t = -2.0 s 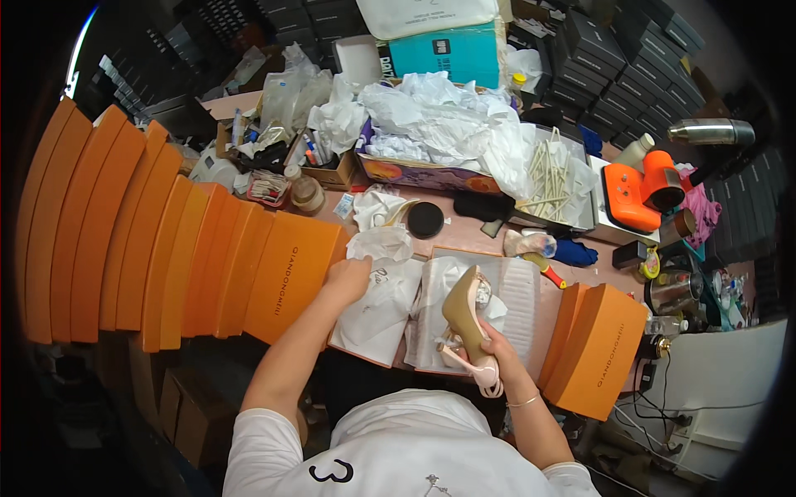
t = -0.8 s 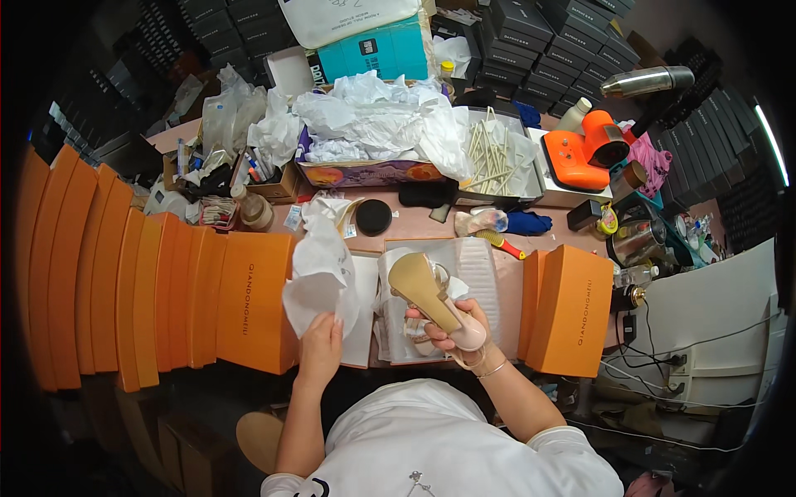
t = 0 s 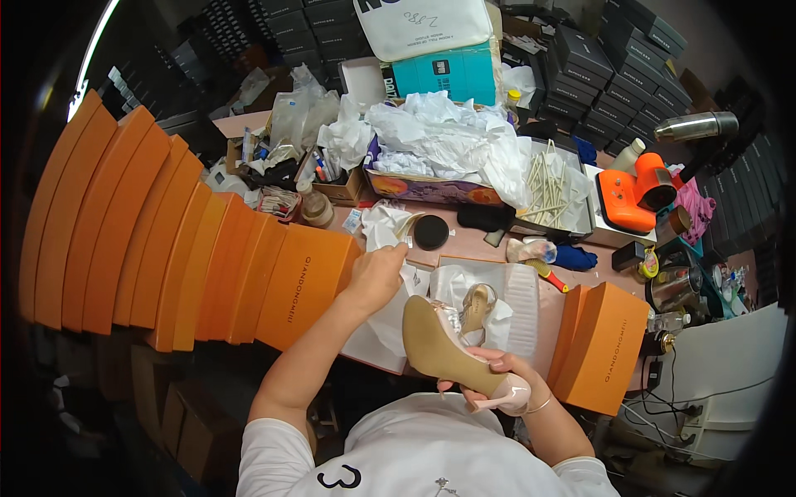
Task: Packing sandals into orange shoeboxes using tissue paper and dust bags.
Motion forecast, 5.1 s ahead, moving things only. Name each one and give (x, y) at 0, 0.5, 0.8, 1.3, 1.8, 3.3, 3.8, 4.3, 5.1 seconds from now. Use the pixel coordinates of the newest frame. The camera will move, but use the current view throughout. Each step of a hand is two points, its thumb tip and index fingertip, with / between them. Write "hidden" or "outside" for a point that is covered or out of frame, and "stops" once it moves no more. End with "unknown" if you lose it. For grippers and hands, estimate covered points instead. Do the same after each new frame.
beige high-heeled sandal: (474, 313) (474, 313) (475, 313) (478, 312) (470, 347) (535, 341) (464, 340) (440, 344) (474, 338)
white dust bag with script logo: (391, 304) (423, 287) (463, 301) (547, 322) stops
white dust bag with script logo: (496, 326) (496, 326) (496, 326) (496, 326) (496, 326) (453, 291) (400, 304) (406, 293) (428, 276)
left hand: (395, 267)/(401, 255) (413, 342)/(425, 324) (474, 362)/(488, 347) (482, 340)/(474, 312) (480, 337)/(482, 335) (419, 290)/(427, 279) (414, 321)/(416, 313) (425, 284)/(426, 271) (445, 291)/(446, 284)
right hand: (491, 363)/(444, 354) (455, 330)/(436, 326) (459, 342)/(455, 333) (540, 327)/(544, 317) (502, 374)/(485, 346) (549, 347)/(519, 355) (475, 317)/(464, 327) (482, 344)/(465, 351) (503, 336)/(459, 343)

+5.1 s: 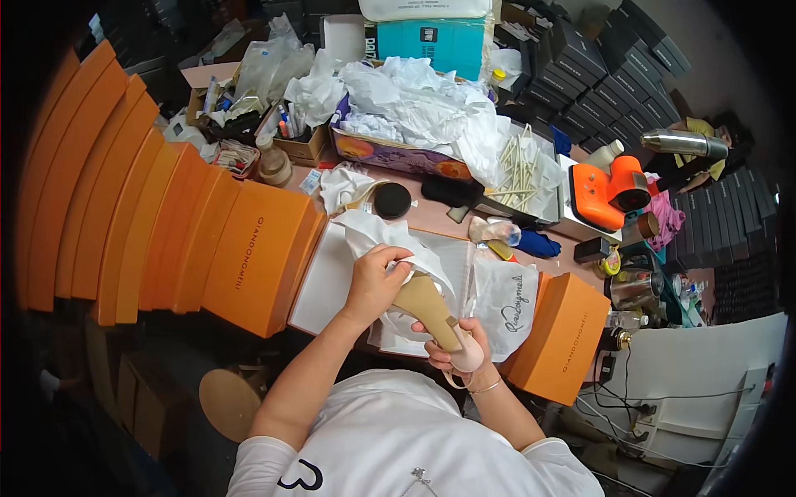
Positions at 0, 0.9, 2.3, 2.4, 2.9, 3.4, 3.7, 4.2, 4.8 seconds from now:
white dust bag with script logo: (392, 246) (453, 280) (408, 295) (408, 294) (418, 289) hidden hidden hidden hidden
white tissue paper sheet: (450, 271) (450, 271) (445, 280) (451, 273) (473, 286) (465, 307) (468, 306) (511, 341) (511, 341)
left hand: (406, 264)/(407, 256) (454, 359)/(474, 350) (368, 329)/(370, 335) (368, 334)/(367, 335) (385, 350)/(387, 342) (411, 327)/(415, 293) (416, 324)/(420, 292) (481, 292)/(485, 292) (449, 268)/(458, 286)
right hand: (464, 317)/(417, 320) (450, 280)/(433, 267) (406, 315)/(416, 287) (409, 317)/(419, 289) (380, 319)/(381, 304) (478, 365)/(498, 355) (479, 336)/(501, 334) (505, 330)/(500, 333) (543, 279)/(543, 264)

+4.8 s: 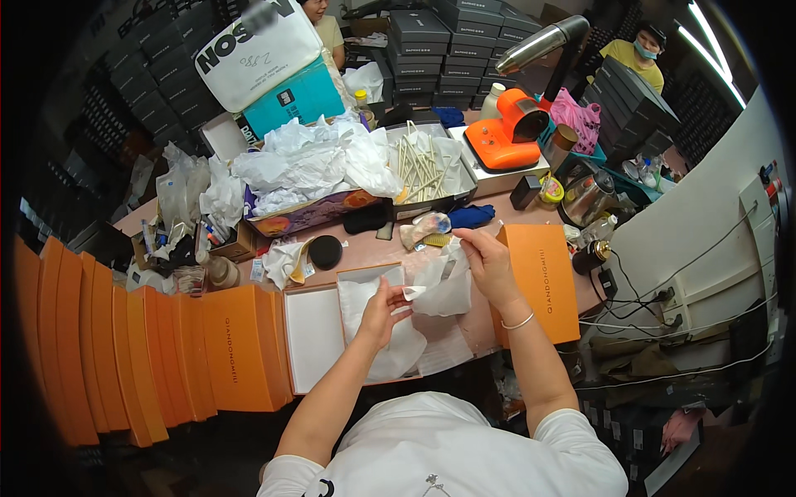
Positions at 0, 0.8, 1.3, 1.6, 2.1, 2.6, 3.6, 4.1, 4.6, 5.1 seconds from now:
white dust bag with script logo: (439, 281) (371, 324) (377, 316) (383, 321) hidden hidden hidden hidden hidden hidden
white tissue paper sheet: (423, 335) (423, 335) (423, 335) (428, 305) (372, 314) (351, 303) hidden hidden hidden hidden
orange shoebox base: (377, 323) (377, 323) (377, 323) (377, 323) (377, 323) (377, 323) (424, 311) (525, 293) (519, 279) (509, 273)
orange shoebox lid: (315, 335) (315, 335) (315, 335) (315, 335) (317, 338) (404, 295) (422, 295) (561, 282) (560, 266) (547, 264)
left hand: (392, 283)/(412, 293) (333, 320)/(314, 284) (396, 321)/(392, 313) (362, 340)/(356, 328) (354, 370)/(345, 366) (353, 371)/(361, 366) (388, 336)/(394, 322) (540, 327)/(511, 295) (518, 317)/(492, 295) (226, 345)/(205, 346)
right hand: (465, 249)/(456, 237) (407, 368)/(401, 335) (408, 361)/(407, 343) (448, 344)/(448, 337) (376, 342)/(373, 312) (436, 319)/(430, 307) (464, 320)/(473, 281) (597, 271)/(577, 276) (603, 242)/(595, 248) (313, 362)/(312, 349)

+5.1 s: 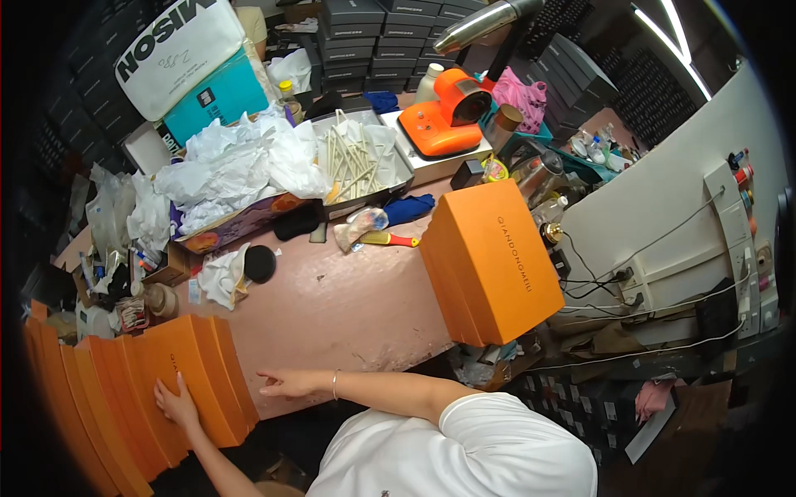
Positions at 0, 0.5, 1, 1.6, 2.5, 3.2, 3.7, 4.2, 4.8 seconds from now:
orange shoebox: (180, 383) (209, 378) (451, 290) (312, 337) (302, 335) stops
stained wiping cloth: (359, 227) (359, 227) (359, 227) (359, 232) (292, 356) (243, 387) (133, 275) (135, 287) (147, 252)
small plastic bottle: (158, 299) (158, 299) (158, 299) (158, 299) (158, 299) (158, 299) (158, 299) (158, 299) (156, 271)
left hand: (178, 372)/(159, 375) (183, 359)/(168, 358) (409, 321)/(396, 297) (302, 355)/(277, 338) (301, 336)/(306, 328) (260, 354)/(254, 350) (256, 378)/(233, 355) (237, 385)/(215, 364) (240, 390)/(219, 374)
right hand: (266, 385)/(263, 368) (315, 361)/(307, 316) (475, 292)/(482, 254) (370, 236)/(368, 222) (307, 324)/(296, 308) (272, 358)/(264, 355) (158, 267)/(139, 263) (160, 284)/(137, 279) (171, 261)/(157, 237)

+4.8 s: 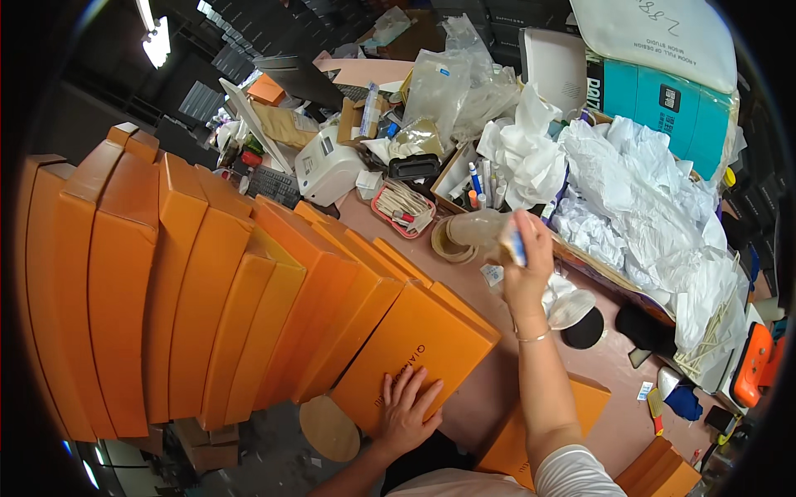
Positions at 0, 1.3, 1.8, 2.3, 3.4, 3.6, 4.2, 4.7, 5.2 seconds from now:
orange shoebox lid: (410, 363) (410, 363) (410, 363) (410, 363) (408, 353) (428, 368) (516, 448) (456, 437) (456, 437)
orange shoebox base: hidden hidden hidden hidden (442, 398) (434, 402) (546, 458) stops
white tissue paper sheet: hidden hidden hidden hidden hidden hidden (551, 458) (545, 450) (489, 408)
stained wiping cloth: (511, 244) (517, 433) (497, 475) (615, 397) hidden hidden hidden hidden hidden
small plastic bottle: (476, 230) (452, 237) stops
left hand: (439, 410)/(439, 385) (440, 395)/(439, 368) (439, 396)/(438, 368) (454, 412)/(456, 391) (388, 362)/(362, 341) (408, 373)/(385, 355) (486, 423)/(478, 382) outside/(509, 490) (487, 416)/(489, 398)
right hand: (508, 244)/(520, 210) (530, 427)/(524, 414) (529, 446)/(520, 436) (604, 390)/(621, 372) (541, 495)/(566, 460) (450, 418)/(472, 383) (501, 483)/(517, 455) (544, 463)/(550, 452) (518, 474)/(531, 457)

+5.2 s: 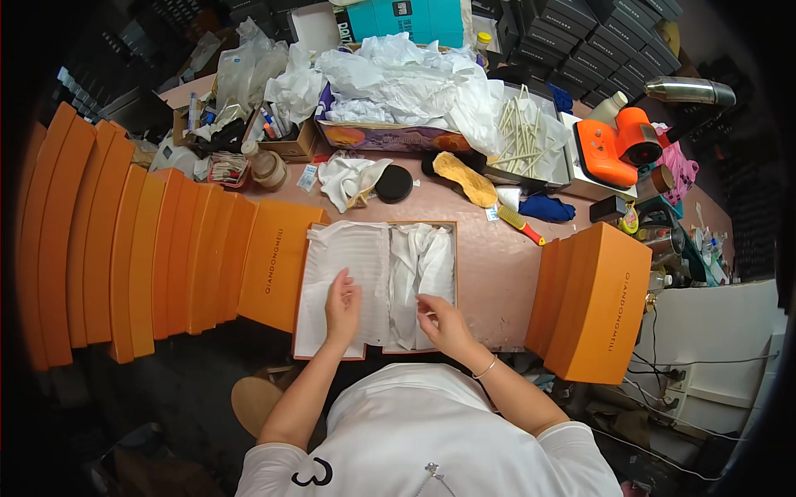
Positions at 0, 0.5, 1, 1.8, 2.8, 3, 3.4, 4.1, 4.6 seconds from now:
white tissue paper sheet: (354, 281) (351, 282) (332, 284) stops
white dust bag: (419, 273) (423, 277) (423, 309) (385, 313) (315, 277) (315, 277) (315, 277) hidden hidden
glittery pointed-toe sandal: hidden hidden (432, 272) (403, 267) (389, 282) (358, 279) (364, 284) hidden hidden
white dust bag: hidden hidden hidden (428, 284) (428, 284) (428, 284) (434, 270) (340, 292) (325, 315)
glittery pointed-toe sandal: hidden hidden hidden hidden hidden hidden hidden (390, 309) (429, 341)
left hand: (356, 287)/(350, 274) (413, 281)/(403, 256) (393, 324)/(403, 298) (370, 335)/(364, 299) (377, 289)/(380, 273) (359, 278)/(357, 264) (360, 282)/(352, 267) (309, 253)/(331, 240) (297, 250)/(314, 238)
right hand: (415, 318)/(414, 296) (451, 314)/(450, 297) (451, 302)/(460, 237) (464, 289)/(465, 253) (423, 342)/(433, 310) (431, 326)/(438, 293) (428, 294)/(450, 269) (433, 302)/(428, 286) (406, 360)/(400, 322)

